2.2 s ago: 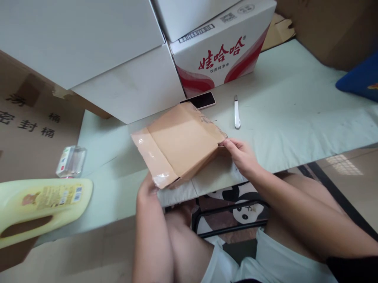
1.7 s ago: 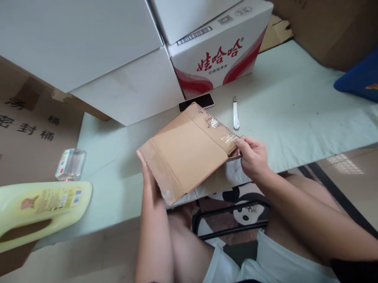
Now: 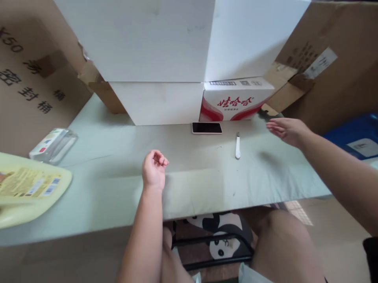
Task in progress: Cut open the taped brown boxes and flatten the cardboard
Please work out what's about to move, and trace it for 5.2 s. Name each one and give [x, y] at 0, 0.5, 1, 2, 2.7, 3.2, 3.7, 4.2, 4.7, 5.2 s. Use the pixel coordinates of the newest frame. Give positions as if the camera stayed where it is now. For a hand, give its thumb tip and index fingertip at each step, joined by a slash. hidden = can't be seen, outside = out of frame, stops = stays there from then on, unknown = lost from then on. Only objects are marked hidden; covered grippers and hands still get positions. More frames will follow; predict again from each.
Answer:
small brown cardboard box: [105, 92] [105, 92] [129, 109] [193, 157] [202, 169] [206, 176] [192, 149] [198, 148] [180, 137] [172, 133]
white utility knife: [237, 146] [237, 146] [237, 146] [237, 146] [237, 146] [237, 146] [237, 146] [237, 146] [238, 147] [226, 158]
left hand: [154, 150]/[157, 156] [101, 166]/[112, 171] [91, 172]/[97, 175] [153, 155]/[163, 157] [180, 153]/[167, 137] [182, 156]/[179, 145] [157, 148]/[161, 145] [180, 157]/[184, 160] [166, 151]/[169, 145] [161, 148]/[165, 142]
right hand: [268, 121]/[272, 122] [125, 133]/[123, 132] unknown

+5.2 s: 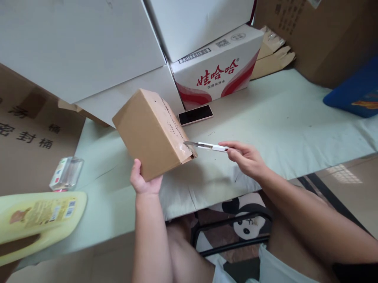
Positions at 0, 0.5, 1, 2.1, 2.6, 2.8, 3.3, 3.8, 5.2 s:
small brown cardboard box: [154, 135] [154, 134] [154, 136] [150, 136] [143, 139] [155, 135] [189, 136] [190, 144] [186, 143]
white utility knife: [213, 147] [213, 146] [209, 153] [211, 152] [212, 156] [223, 134] [218, 138] [211, 142] [234, 135]
left hand: [136, 158]/[144, 148] [135, 158]/[144, 147] [137, 159]/[144, 149] [130, 160]/[142, 150] [122, 162]/[138, 149] [133, 158]/[148, 146] [162, 153]/[178, 149] [185, 171]/[171, 145] [182, 165]/[176, 147]
right hand: [227, 151]/[218, 148] [229, 150]/[217, 148] [225, 156]/[213, 155] [228, 156]/[216, 155] [229, 157]/[219, 157] [232, 145]/[225, 139] [219, 153]/[211, 151] [214, 167]/[205, 148] [232, 148]/[227, 127]

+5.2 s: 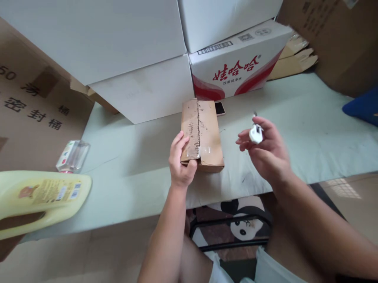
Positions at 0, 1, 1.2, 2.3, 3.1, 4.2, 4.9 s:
small brown cardboard box: [201, 135] [205, 132] [207, 133] [208, 133] [194, 135] [187, 136] [201, 143]
white utility knife: [256, 131] [232, 180] [246, 180] [256, 178] [244, 144] [231, 139] [231, 139]
left hand: [195, 158]/[190, 139] [200, 158]/[193, 138] [203, 159]/[195, 139] [204, 159]/[195, 138] [173, 151]/[167, 140] [158, 150]/[155, 142] [175, 153]/[170, 149]
right hand: [251, 144]/[247, 123] [217, 168]/[211, 177] [227, 169]/[222, 179] [237, 170]/[232, 179] [235, 152]/[234, 139] [217, 161]/[214, 138] [239, 137]/[239, 149]

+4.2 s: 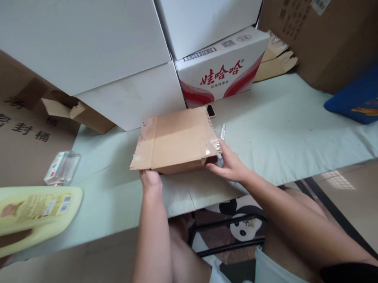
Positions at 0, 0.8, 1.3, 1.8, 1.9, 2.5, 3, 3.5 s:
small brown cardboard box: [177, 141] [190, 147] [188, 160] [177, 153] [179, 153] [183, 144] [270, 115] [275, 33]
left hand: [149, 157]/[147, 149] [166, 159]/[162, 155] unknown
right hand: [207, 164]/[204, 142] [226, 140]/[228, 152] [234, 135]/[233, 142] [220, 151]/[227, 160] [221, 150]/[226, 160] [203, 166]/[207, 174] [276, 153]/[277, 162] unknown

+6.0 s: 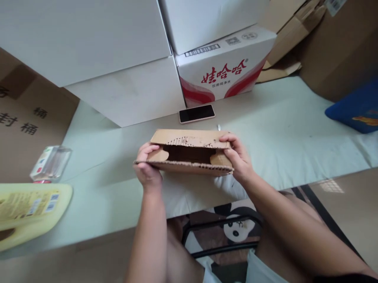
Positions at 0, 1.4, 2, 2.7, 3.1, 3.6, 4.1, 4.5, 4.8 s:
small brown cardboard box: [188, 153] [184, 140] [166, 170] [168, 169] stops
white utility knife: [219, 128] [219, 128] [219, 128] [219, 141] [213, 145] [217, 147] [221, 159] [216, 169] [221, 179]
left hand: [136, 165]/[158, 149] [173, 156]/[176, 173] [135, 160]/[132, 152] stops
right hand: [223, 149]/[217, 143] [212, 163]/[202, 146] [201, 162]/[192, 156] [219, 154]/[215, 150] [209, 154]/[209, 153] [212, 152]/[214, 152] [231, 161]/[225, 165] [224, 174]/[210, 174] [210, 179]/[217, 185]

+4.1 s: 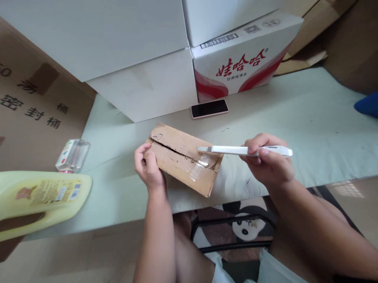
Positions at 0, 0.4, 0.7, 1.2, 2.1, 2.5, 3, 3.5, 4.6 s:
white utility knife: [245, 150] [242, 158] [249, 169] [248, 160] [250, 176] [254, 185] [251, 186] [288, 182] [219, 154]
right hand: [258, 151]/[250, 156] [252, 163]/[234, 164] [235, 169]/[242, 176] [247, 151]/[239, 165] [236, 172]/[233, 185] [234, 178]/[230, 191] [235, 178]/[234, 192] [290, 175]/[274, 188] [218, 166]/[211, 167]

